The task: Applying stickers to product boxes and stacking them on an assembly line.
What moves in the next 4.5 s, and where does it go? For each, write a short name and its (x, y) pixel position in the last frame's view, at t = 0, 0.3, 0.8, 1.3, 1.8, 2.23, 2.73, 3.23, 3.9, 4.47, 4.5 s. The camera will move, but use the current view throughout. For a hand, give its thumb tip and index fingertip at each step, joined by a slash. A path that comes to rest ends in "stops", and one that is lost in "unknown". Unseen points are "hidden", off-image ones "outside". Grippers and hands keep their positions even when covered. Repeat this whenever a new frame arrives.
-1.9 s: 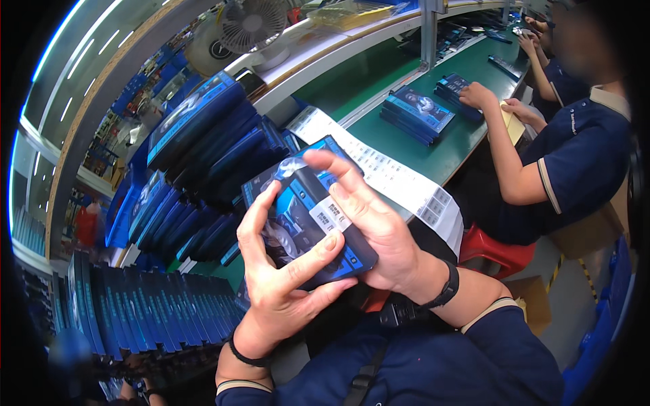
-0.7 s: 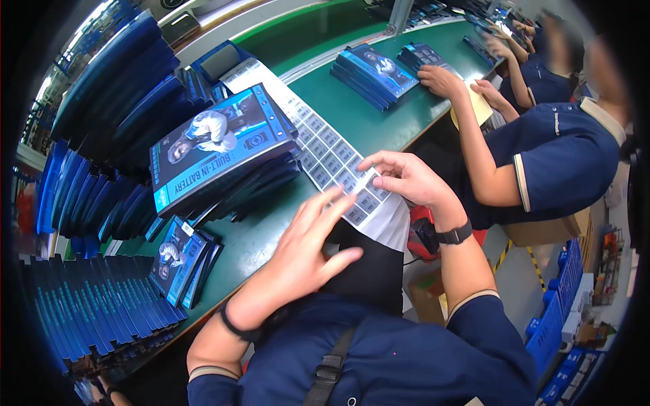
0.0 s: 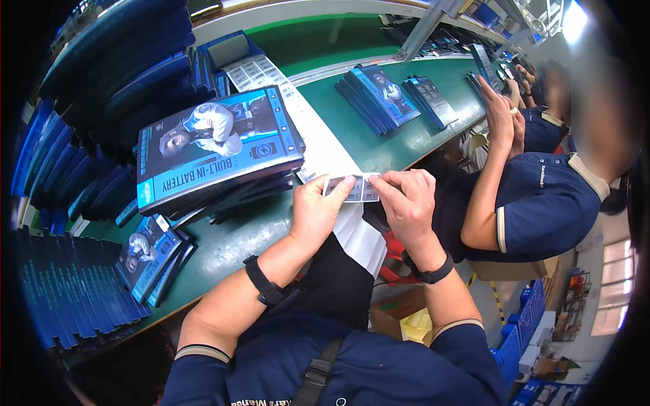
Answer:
blue battery box: (215, 145) (215, 145) (215, 145) (215, 145) (215, 145) (225, 137) (242, 189) (129, 236) (127, 243) (126, 250) (126, 250)
long white sticker sheet: (321, 152) (321, 157) (325, 158) (319, 163) (327, 182) stops
small barcode sticker: hidden hidden hidden (351, 155) (294, 112) (292, 117) (275, 160) hidden hidden hidden hidden
small barcode sticker: hidden hidden hidden hidden hidden hidden (256, 60) (305, 129) (286, 113) (284, 119) (283, 118)
small barcode sticker: hidden hidden (371, 169) (354, 84) (311, 38) (302, 49) (309, 22) (325, 34) (287, 51) (292, 55) (303, 49)
left hand: (350, 180)/(350, 180) (346, 182)/(349, 182) (346, 183)/(343, 203) (358, 241)/(347, 188) (254, 207)/(245, 170) (254, 184)/(279, 121) (275, 253)/(269, 168) (152, 263)/(130, 202) (171, 192)/(160, 149) (262, 181)/(276, 127) (260, 183)/(277, 133)
right hand: (380, 188)/(377, 180) (398, 178)/(401, 159) (378, 192)/(381, 166) (360, 151)/(376, 85) (305, 101)/(330, 35) (302, 106)/(321, 46) (279, 130)/(315, 42) (306, 110)/(339, 39) (301, 101)/(305, 52) (294, 104)/(314, 55) (294, 104)/(321, 54)

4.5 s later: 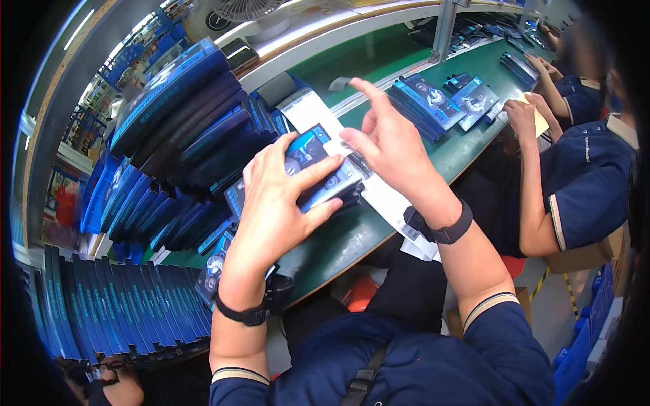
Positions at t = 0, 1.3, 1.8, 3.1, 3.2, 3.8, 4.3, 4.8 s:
blue battery box: (295, 177) (213, 270) (213, 270) (213, 270) (213, 270) hidden hidden hidden
blue battery box: hidden (301, 196) (302, 192) (303, 211) (315, 216) (213, 253) (211, 267) (211, 267)
long white sticker sheet: (380, 193) (380, 193) (380, 193) (380, 193) (380, 193) (380, 193) (380, 193) (369, 185)
small barcode sticker: (338, 148) (225, 239) (225, 239) (225, 239) (225, 239) hidden hidden hidden
small barcode sticker: (340, 83) (345, 149) (344, 152) (350, 178) (347, 193) (274, 219) (222, 238) (222, 238)
left hand: (329, 206)/(336, 161) (237, 255)/(212, 210) (342, 217)/(329, 150) (324, 245)/(342, 204) (331, 258)/(346, 217) (224, 273)/(213, 228) (388, 283)/(400, 247) (399, 260)/(405, 223)
right hand: (346, 133)/(357, 84) (350, 139)/(359, 137) (348, 141)/(354, 137) (352, 154)/(349, 134) (347, 171)/(340, 138) (421, 171)/(415, 160) (413, 179)/(419, 157) (374, 191)/(359, 157)

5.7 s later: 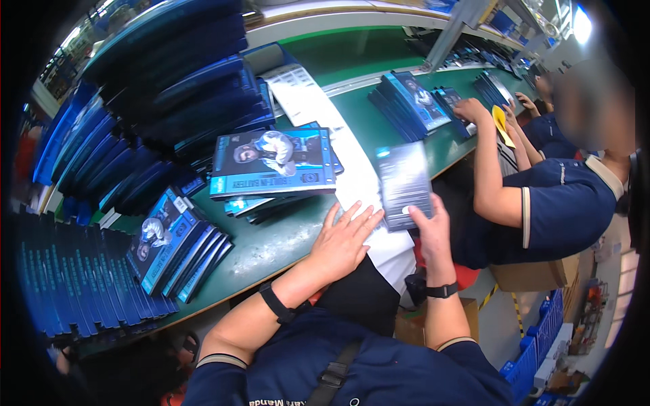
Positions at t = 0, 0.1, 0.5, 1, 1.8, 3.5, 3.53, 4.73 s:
blue battery box: (272, 161) (272, 161) (272, 161) (272, 161) (272, 161) (272, 161) (272, 161) (299, 172)
battery box with dark printed back: (404, 185) (425, 162) hidden hidden hidden hidden hidden hidden
long white sticker sheet: (350, 162) (354, 165) (333, 123) (360, 173) (356, 157) (361, 166) stops
small barcode sticker: hidden hidden hidden hidden hidden (350, 139) (349, 138) (342, 158)
left hand: (366, 245)/(380, 211) (366, 246)/(382, 213) (368, 241)/(379, 213) (369, 239)/(372, 206) (375, 190)/(373, 192) (306, 173)/(306, 127) (305, 176)/(305, 128) (320, 225)/(331, 176)
right hand: (411, 205)/(418, 190) (431, 189)/(439, 171) (328, 212)/(304, 163) (394, 213)/(395, 197) (402, 195)/(403, 190) (358, 130)/(383, 78) (357, 130)/(381, 78) (348, 136)/(378, 88)

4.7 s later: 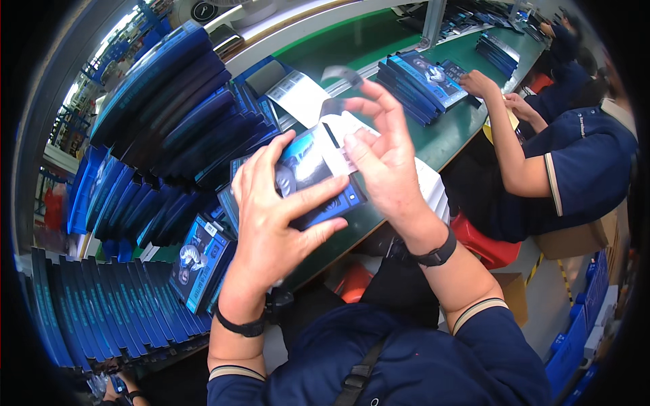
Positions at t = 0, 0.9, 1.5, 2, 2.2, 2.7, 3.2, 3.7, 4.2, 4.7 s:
blue battery box: (303, 183) (193, 260) (193, 260) (193, 260) (193, 260) (193, 260) hidden hidden hidden hidden
blue battery box: hidden (286, 175) (288, 175) (304, 181) (318, 194) (195, 261) (191, 256) (191, 256) (191, 256) hidden
blue battery box: hidden hidden hidden hidden hidden (294, 175) (294, 175) (295, 169) (334, 195) (209, 228)
small barcode sticker: (340, 161) (211, 233) (211, 233) (211, 233) (211, 233) (211, 233) hidden hidden hidden hidden
small barcode sticker: (332, 107) (339, 155) (338, 159) (344, 160) (349, 175) (289, 192) (238, 208) (200, 220) (200, 220) hidden
small barcode sticker: (342, 74) (336, 98) (328, 112) (352, 89) (343, 114) (336, 126) (336, 141) (340, 145) (346, 175) (297, 189)
left hand: (338, 227)/(336, 180) (223, 275)/(212, 220) (325, 214)/(333, 153) (336, 227)/(341, 178) (355, 244)/(354, 195) (253, 280)/(200, 224) (223, 258)/(205, 199) (330, 196)/(333, 149) (353, 235)/(348, 174) (239, 259)/(223, 197)
right hand: (343, 138)/(363, 82) (356, 144)/(356, 97) (352, 148)/(348, 107) (355, 143)/(371, 100) (358, 152)/(356, 115) (340, 158)/(345, 125) (343, 133)/(352, 130) (345, 135)/(353, 133) (355, 150)/(341, 121) (398, 154)/(394, 129)

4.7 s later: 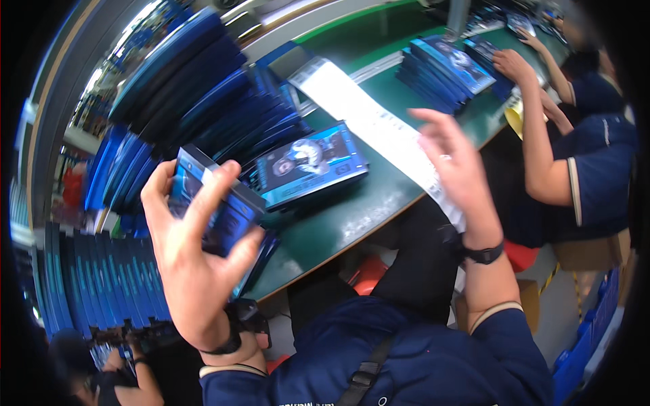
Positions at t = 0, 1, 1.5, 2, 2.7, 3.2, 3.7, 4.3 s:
blue battery box: (215, 203) (191, 234) stops
long white sticker sheet: (381, 132) (384, 129) (392, 131) (390, 140) (385, 139) (380, 142) (380, 138) (381, 150)
small barcode sticker: (310, 172) (206, 200) stops
small barcode sticker: hidden hidden hidden hidden hidden (413, 153) (441, 107) (433, 86)
left hand: (245, 237)/(232, 173) (439, 203)/(419, 128) (421, 160)/(424, 150) (426, 167)/(426, 162) (420, 167)/(425, 165) (421, 175)/(424, 178) (425, 168)/(427, 181) (443, 232)/(443, 182)
right hand: (417, 142)/(414, 116) (452, 169)/(427, 137) (449, 147)/(449, 137) (457, 171)/(452, 162) (449, 175)/(450, 169) (434, 175)/(423, 150) (457, 157)/(454, 113) (441, 140)/(444, 85)

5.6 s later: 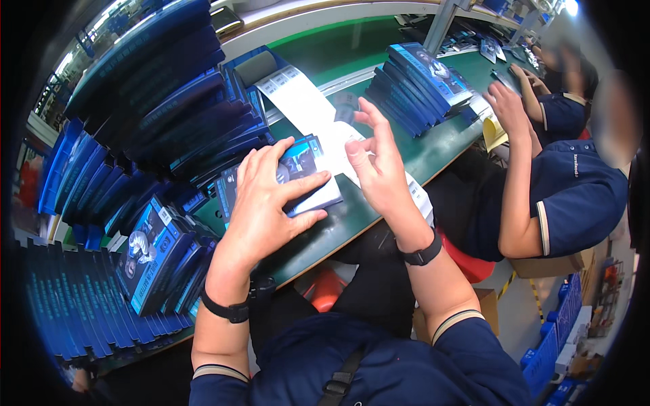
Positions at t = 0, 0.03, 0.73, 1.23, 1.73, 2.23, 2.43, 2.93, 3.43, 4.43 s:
blue battery box: (281, 185) (282, 185) (210, 228) (138, 240) (138, 240) (138, 240) (138, 240) (138, 240) hidden hidden
blue battery box: hidden hidden (285, 175) (285, 175) (279, 174) (280, 173) (279, 179) (319, 206) (138, 214) (134, 235)
small barcode sticker: (331, 162) (332, 163) hidden hidden (156, 200) (156, 200) (156, 200) (156, 200) hidden hidden
small barcode sticker: (339, 116) (339, 116) (298, 128) (340, 156) (333, 152) (329, 154) (328, 157) (339, 195) (265, 197) (148, 201)
small barcode sticker: (346, 101) (348, 95) (347, 101) (359, 94) (340, 101) (332, 105) (343, 102) (301, 123) (335, 147) (321, 157)
left hand: (316, 217)/(324, 176) (317, 218)/(325, 177) (245, 265)/(235, 204) (204, 241)/(186, 166) (310, 198)/(304, 145) (316, 200)/(319, 154) (316, 204)/(323, 168) (343, 250)/(352, 185) (148, 249)/(148, 182) (307, 200)/(314, 159)
right hand: (338, 148)/(356, 103) (338, 148)/(361, 102) (311, 190)/(356, 110) (356, 146)/(374, 97) (342, 145)/(353, 102) (336, 145)/(345, 105) (337, 141)/(357, 103) (335, 180)/(321, 135) (346, 142)/(348, 130) (325, 146)/(331, 146)

